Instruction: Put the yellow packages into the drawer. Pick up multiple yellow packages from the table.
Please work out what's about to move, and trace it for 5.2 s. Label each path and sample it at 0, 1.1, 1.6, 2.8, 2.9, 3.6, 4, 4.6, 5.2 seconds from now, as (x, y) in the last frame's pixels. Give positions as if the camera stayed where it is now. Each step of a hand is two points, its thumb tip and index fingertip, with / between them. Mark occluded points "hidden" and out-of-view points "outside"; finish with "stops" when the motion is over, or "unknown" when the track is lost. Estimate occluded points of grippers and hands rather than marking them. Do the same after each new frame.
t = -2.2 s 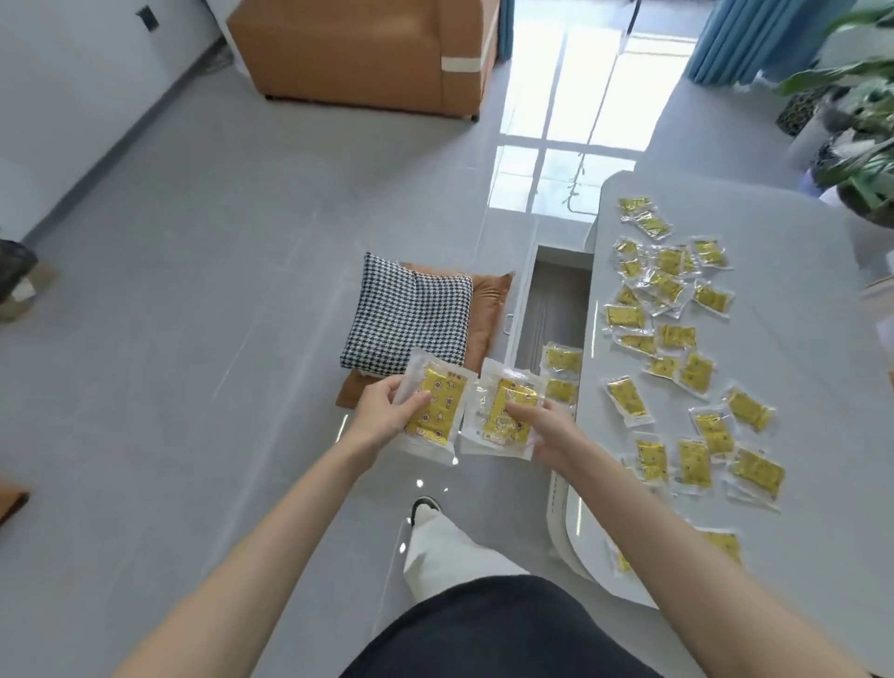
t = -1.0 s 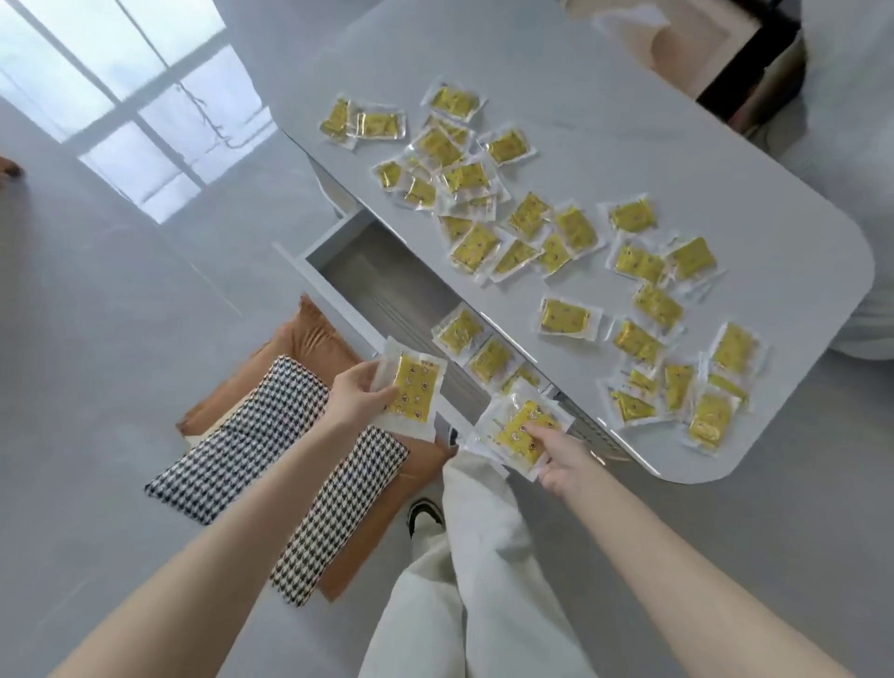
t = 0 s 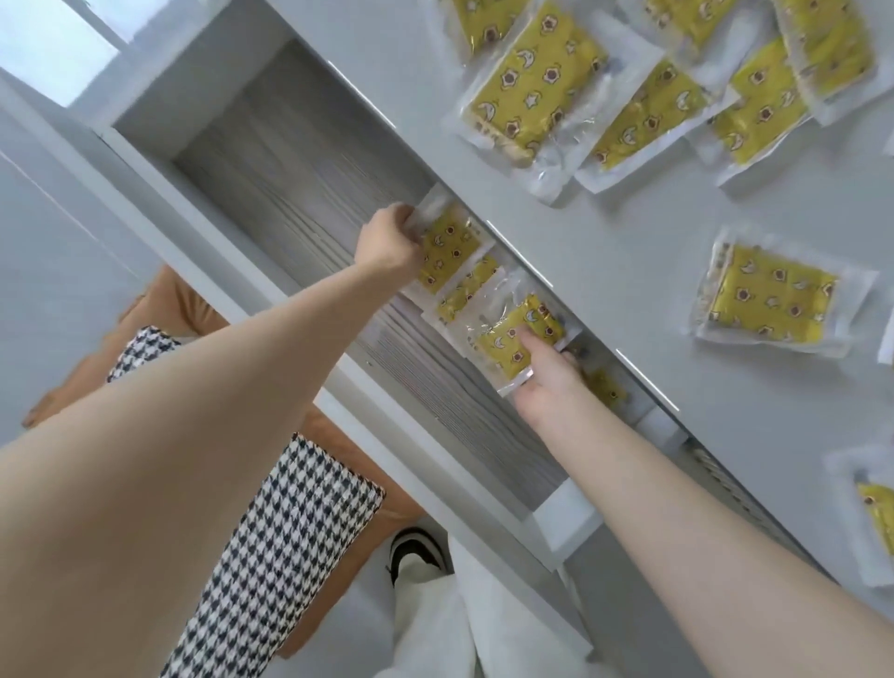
yellow package in clear wrapper: (446, 246) (438, 263) (438, 263) (438, 263) (438, 263) (438, 263) (438, 263) (438, 263) hidden
left hand: (408, 237)/(422, 222) (499, 400)/(511, 368) (482, 372)/(485, 331) unknown
right hand: (505, 325)/(522, 330) (590, 434)/(626, 410) (543, 430)/(553, 392) unknown

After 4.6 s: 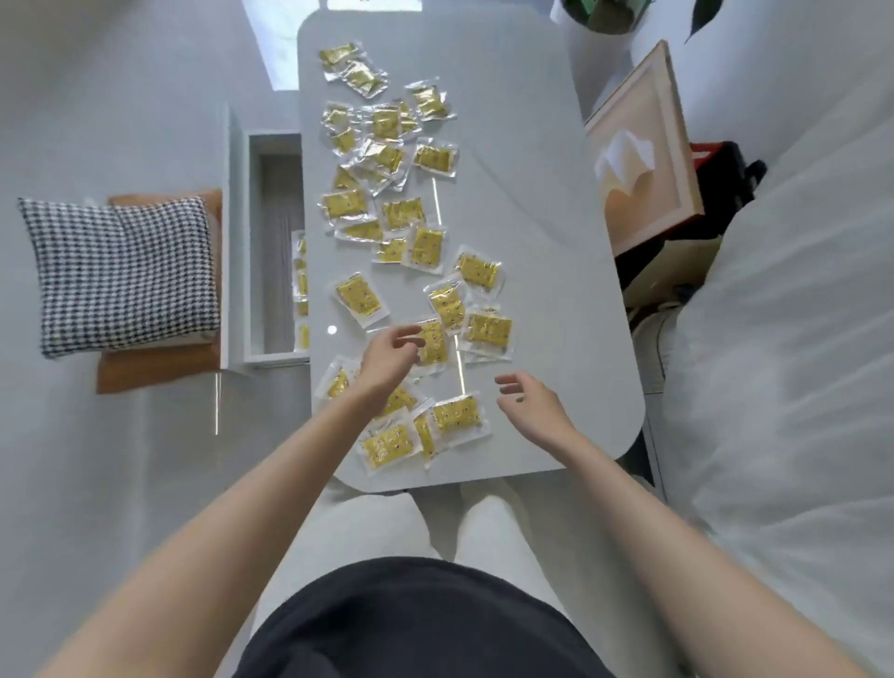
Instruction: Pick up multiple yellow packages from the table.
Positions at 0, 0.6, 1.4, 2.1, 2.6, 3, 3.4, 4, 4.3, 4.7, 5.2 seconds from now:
small stack of yellow packages: (388, 445) (388, 445) (396, 444) (382, 409) (405, 415) (414, 427) (415, 432) (428, 449) (406, 454) (292, 510) (34, 533)
small bunch of yellow packages: (455, 415) (455, 415) (446, 423) (430, 432) (481, 416) (478, 418) (479, 421) (488, 424) (497, 414) (412, 435) (211, 476)
left hand: (408, 351)/(419, 330) (383, 435)/(382, 417) (398, 454)/(371, 429) (378, 406)/(370, 412) (404, 412)/(391, 412) (416, 430)/(407, 429) (419, 428)/(406, 425) (424, 446)/(416, 457) (397, 453)/(394, 473) (271, 520)/(263, 522) outside
right hand: (503, 393)/(497, 377) (462, 413)/(446, 392) (439, 426)/(441, 431) (440, 438)/(444, 427) (478, 421)/(481, 414) (471, 423)/(473, 415) (469, 425)/(474, 416) (478, 429)/(482, 419) (486, 423)/(486, 410) (405, 447)/(402, 426) (188, 489)/(204, 458)

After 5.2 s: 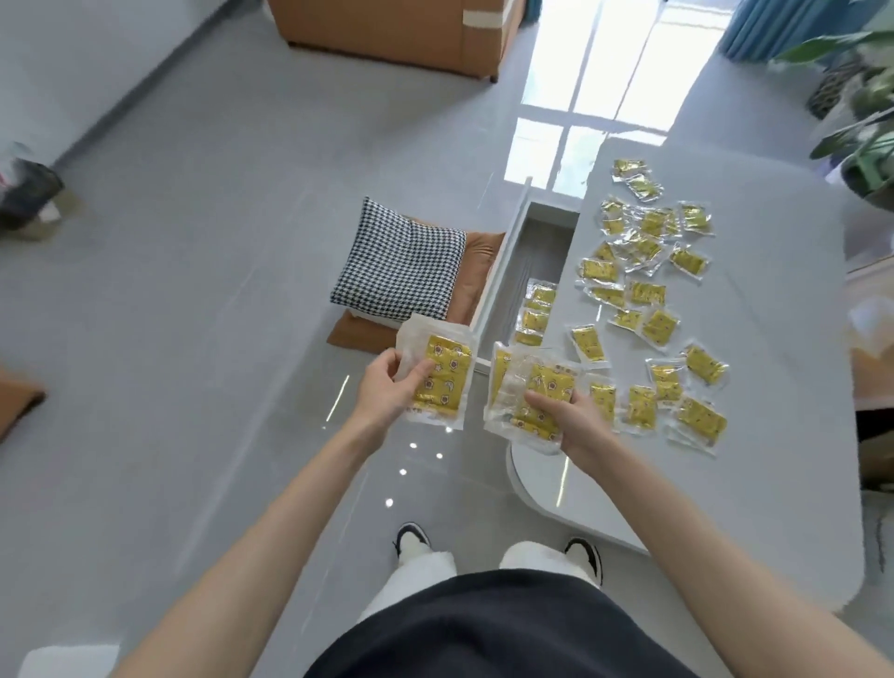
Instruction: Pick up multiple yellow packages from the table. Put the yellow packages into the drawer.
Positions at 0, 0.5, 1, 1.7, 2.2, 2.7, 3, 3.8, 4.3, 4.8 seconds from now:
small stack of yellow packages: (440, 372) (417, 286) (461, 179) (549, 218) (531, 215) (539, 277) (559, 302) (571, 295) (577, 285) (575, 286)
small bunch of yellow packages: (536, 397) (499, 330) (517, 248) (544, 257) (526, 232) (535, 271) (549, 287) (557, 289) (560, 279) (549, 298)
left hand: (434, 358)/(425, 362) (394, 245)/(392, 241) (452, 110)/(448, 114) (554, 140)/(546, 145) (560, 145)/(555, 148) (559, 222)/(556, 226) (567, 244)/(569, 250) (556, 250)/(577, 245) (553, 234)/(574, 235) (548, 227)/(565, 231)
right hand: (522, 397)/(528, 385) (478, 317)/(488, 312) (503, 221)/(512, 226) (540, 223)/(548, 228) (534, 191)/(533, 212) (545, 243)/(542, 256) (553, 265)/(556, 270) (562, 271)/(564, 283) (556, 270)/(552, 267) (544, 259)/(553, 260)

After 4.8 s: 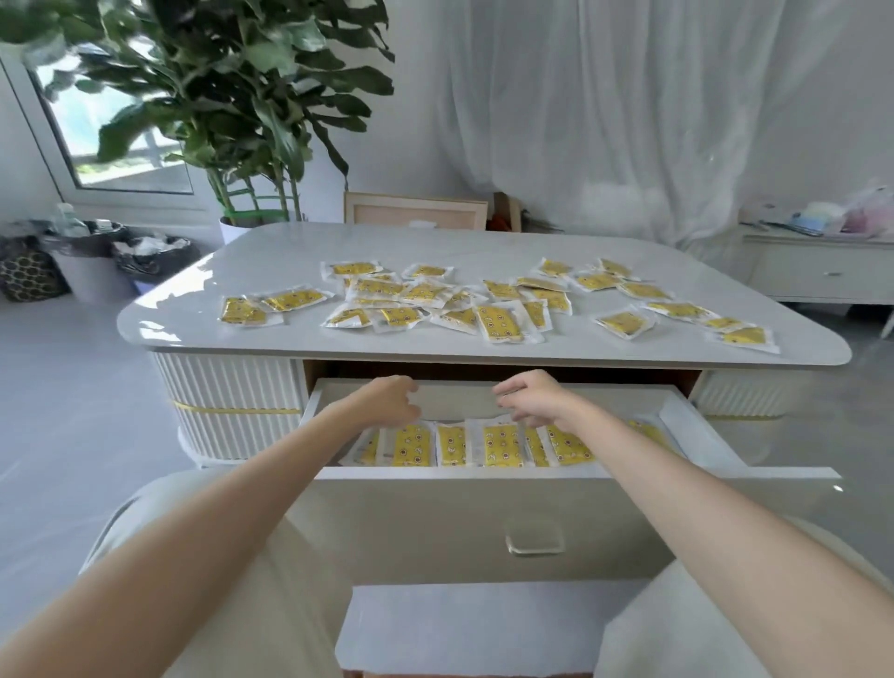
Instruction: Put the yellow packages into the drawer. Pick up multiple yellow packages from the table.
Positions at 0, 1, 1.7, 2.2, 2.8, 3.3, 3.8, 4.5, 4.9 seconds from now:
yellow package in clear wrapper: (624, 323) (624, 323) (624, 323) (571, 312) (467, 347) (466, 344) (464, 332) (431, 364) (392, 411)
yellow package in clear wrapper: (721, 323) (721, 323) (698, 315) (682, 308) (586, 307) (574, 309) (571, 314) (493, 332) (456, 412)
yellow package in clear wrapper: (746, 335) (746, 335) (753, 332) (705, 319) (604, 315) (568, 321) (583, 322) stops
yellow package in clear wrapper: (676, 309) (676, 309) (676, 309) (623, 305) (523, 307) stops
left hand: (418, 406)/(415, 383) (475, 312)/(485, 292) (646, 320)/(640, 298) (583, 319)/(583, 304) (492, 321)/(500, 306) (494, 347)/(482, 311) (440, 342)/(477, 311) (425, 345)/(438, 339) (364, 402)/(385, 406)
right hand: (503, 398)/(492, 390) (519, 311)/(506, 296) (684, 313)/(694, 304) (633, 310)/(639, 307) (540, 315)/(533, 312) (560, 310)/(571, 308) (580, 315)/(574, 318) (524, 288)/(529, 313) (463, 383)/(459, 401)

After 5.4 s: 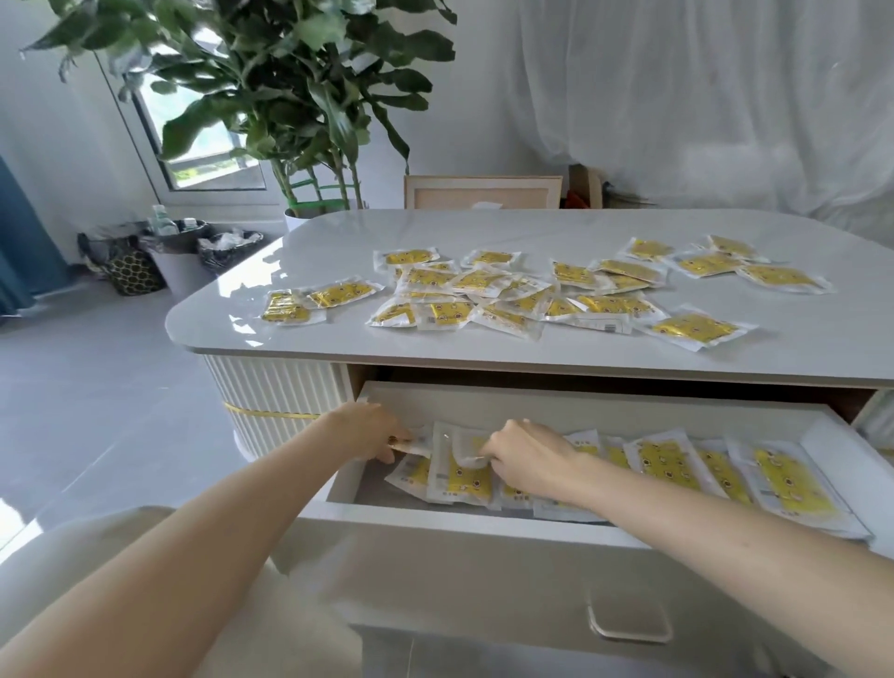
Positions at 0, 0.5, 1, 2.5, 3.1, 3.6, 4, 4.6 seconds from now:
yellow package in clear wrapper: (412, 446) (397, 465) (386, 475) (384, 466) stops
yellow package in clear wrapper: (472, 447) (488, 463) (469, 449) (488, 462) stops
yellow package in clear wrapper: (694, 327) (694, 327) (694, 327) (694, 327) (688, 336) (698, 330) (590, 336) (564, 400)
yellow package in clear wrapper: (563, 309) (563, 309) (563, 309) (563, 309) (586, 323) (572, 320) (503, 297) (500, 394)
left hand: (396, 451)/(413, 433) (403, 486)/(412, 451) (406, 505)/(416, 445) (537, 323)/(545, 294) (580, 315)/(577, 315) (510, 324)/(540, 318) (476, 290)/(488, 289) (482, 355)/(458, 335)
right hand: (511, 446)/(500, 464) (502, 507)/(474, 470) (486, 466)/(467, 450) (633, 329)/(651, 308) (653, 338)/(684, 312) (678, 325)/(726, 316) (570, 307)/(562, 310) (542, 363)/(551, 370)

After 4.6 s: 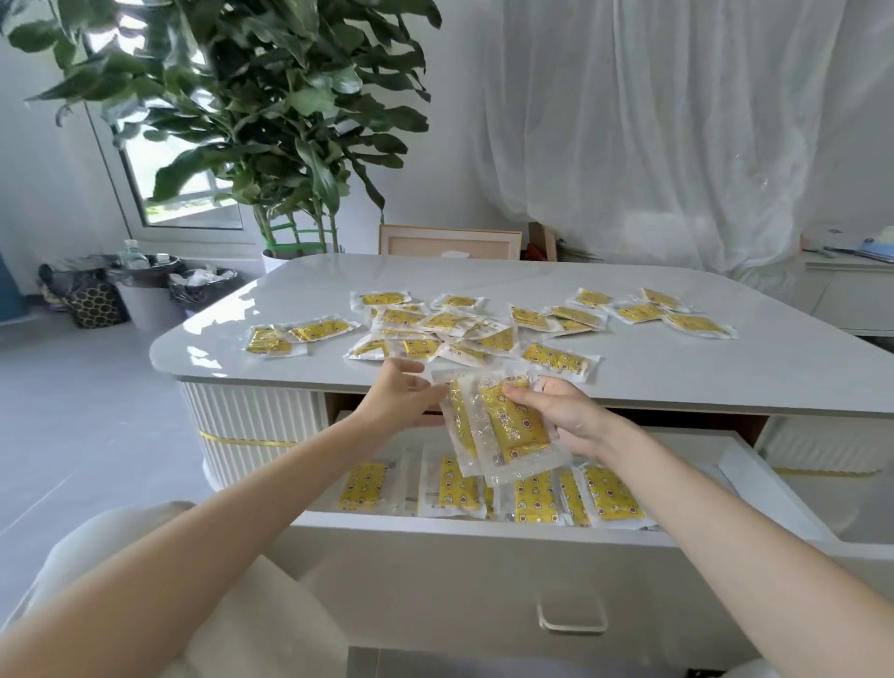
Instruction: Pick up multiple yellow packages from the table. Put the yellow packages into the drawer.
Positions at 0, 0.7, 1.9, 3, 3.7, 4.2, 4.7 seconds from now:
yellow package in clear wrapper: (514, 418) (498, 481) (499, 491) stops
yellow package in clear wrapper: (462, 417) (384, 484) (389, 487) (375, 489) stops
yellow package in clear wrapper: (556, 359) (556, 359) (556, 359) (556, 359) (544, 358) (547, 362) (538, 331)
yellow package in clear wrapper: (446, 320) (446, 320) (446, 320) (446, 320) (453, 319) (459, 319) (412, 317)
left hand: (448, 382)/(428, 366) (367, 456)/(362, 439) (386, 527)/(408, 449) (428, 462)/(428, 422) (480, 330)/(482, 308) (467, 324)/(467, 311) (470, 344)/(441, 325)
right hand: (498, 390)/(506, 396) (487, 455)/(487, 458) (491, 502)/(484, 453) (482, 446)/(473, 432) (535, 367)/(547, 346) (524, 368)/(563, 353) (533, 324)/(541, 325)

